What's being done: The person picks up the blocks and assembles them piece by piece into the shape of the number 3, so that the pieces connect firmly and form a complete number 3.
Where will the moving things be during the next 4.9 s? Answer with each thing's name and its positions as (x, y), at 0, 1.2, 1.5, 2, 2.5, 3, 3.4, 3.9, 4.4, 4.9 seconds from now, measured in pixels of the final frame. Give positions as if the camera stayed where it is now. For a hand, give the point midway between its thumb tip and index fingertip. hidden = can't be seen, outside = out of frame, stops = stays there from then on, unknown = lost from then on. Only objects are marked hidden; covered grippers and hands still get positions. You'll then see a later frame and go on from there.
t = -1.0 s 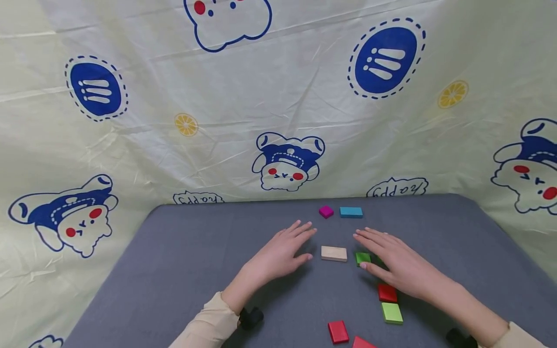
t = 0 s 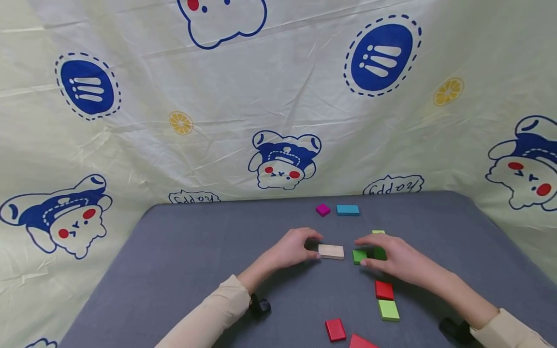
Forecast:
natural wood rectangular block: (331, 251) (320, 253) (313, 256) stops
green square block: (359, 256) (359, 256) (359, 256) (359, 256) (359, 256) (347, 256) (337, 258) (330, 259) stops
left hand: (331, 245) (324, 252) (317, 254) (314, 258) stops
right hand: (366, 252) (368, 252) (368, 252) (369, 254) (367, 256) (354, 256) (344, 257) (339, 259) stops

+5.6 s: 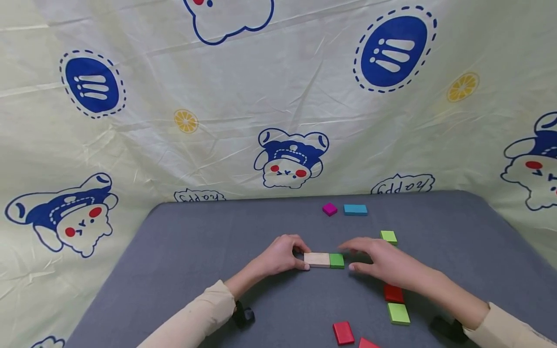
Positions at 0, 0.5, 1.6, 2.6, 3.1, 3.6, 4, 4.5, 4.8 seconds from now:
green square block: (390, 253) (390, 253) (386, 253) (352, 247) (344, 245) (343, 246) (341, 246) (336, 247) (334, 247)
right hand: (352, 256) (374, 249) (391, 253) (357, 244) (349, 244) (349, 244) (349, 243) (344, 244) (343, 245)

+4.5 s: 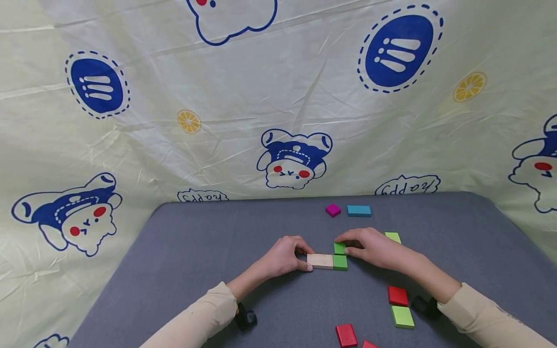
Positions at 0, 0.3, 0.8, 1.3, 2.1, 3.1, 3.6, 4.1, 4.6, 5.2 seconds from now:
lime green square block: (393, 238) (393, 238) (393, 238) (393, 238) (392, 239) (378, 252) (367, 262) (357, 277) (348, 285) (347, 285)
right hand: (347, 245) (346, 246) (347, 246) (364, 241) (396, 239) (385, 251) (374, 263) (364, 276) (355, 285) (358, 285)

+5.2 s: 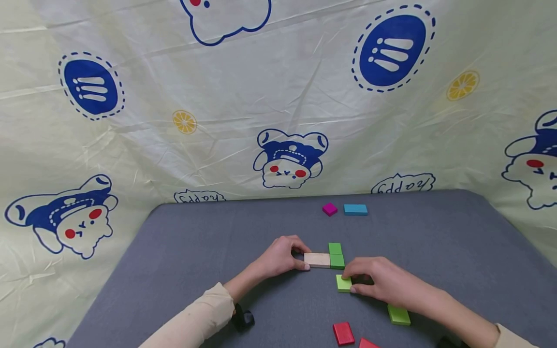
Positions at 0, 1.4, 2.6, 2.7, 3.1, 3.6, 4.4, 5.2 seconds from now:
lime green square block: (344, 283) (338, 274) stops
red square block: (394, 293) (394, 293) (394, 293) (394, 293) (393, 292) (390, 292) (358, 293) (346, 299)
right hand: (354, 283) (349, 275) (389, 287) (392, 290) (394, 291) (390, 291) (358, 292) (346, 299)

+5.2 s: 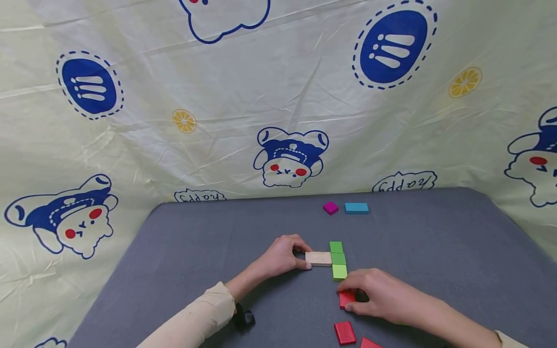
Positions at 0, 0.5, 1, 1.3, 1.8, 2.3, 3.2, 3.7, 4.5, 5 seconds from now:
red square block: (347, 299) (347, 299) (344, 296) (341, 290) stops
left hand: (321, 258) (321, 257) (321, 258) (321, 258) (321, 258) (321, 258) (322, 258) (321, 258) (322, 253) (356, 290)
right hand: (347, 298) (350, 297) (353, 298) (349, 292) (348, 290) (348, 288) (345, 264) stops

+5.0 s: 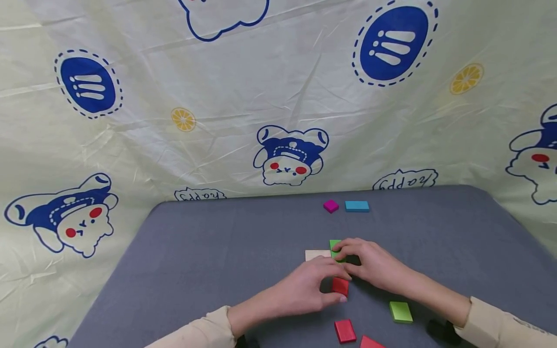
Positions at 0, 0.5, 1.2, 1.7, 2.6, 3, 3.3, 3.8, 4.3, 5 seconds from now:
red rectangular block: (372, 343) (372, 343) (373, 343) (370, 333) (320, 303) (318, 301) (319, 300) (320, 299) (321, 299) (330, 301)
left hand: (356, 288) (379, 341) (386, 346) (374, 327) (329, 301) (326, 300) (326, 300) (328, 300) (329, 299) (349, 316)

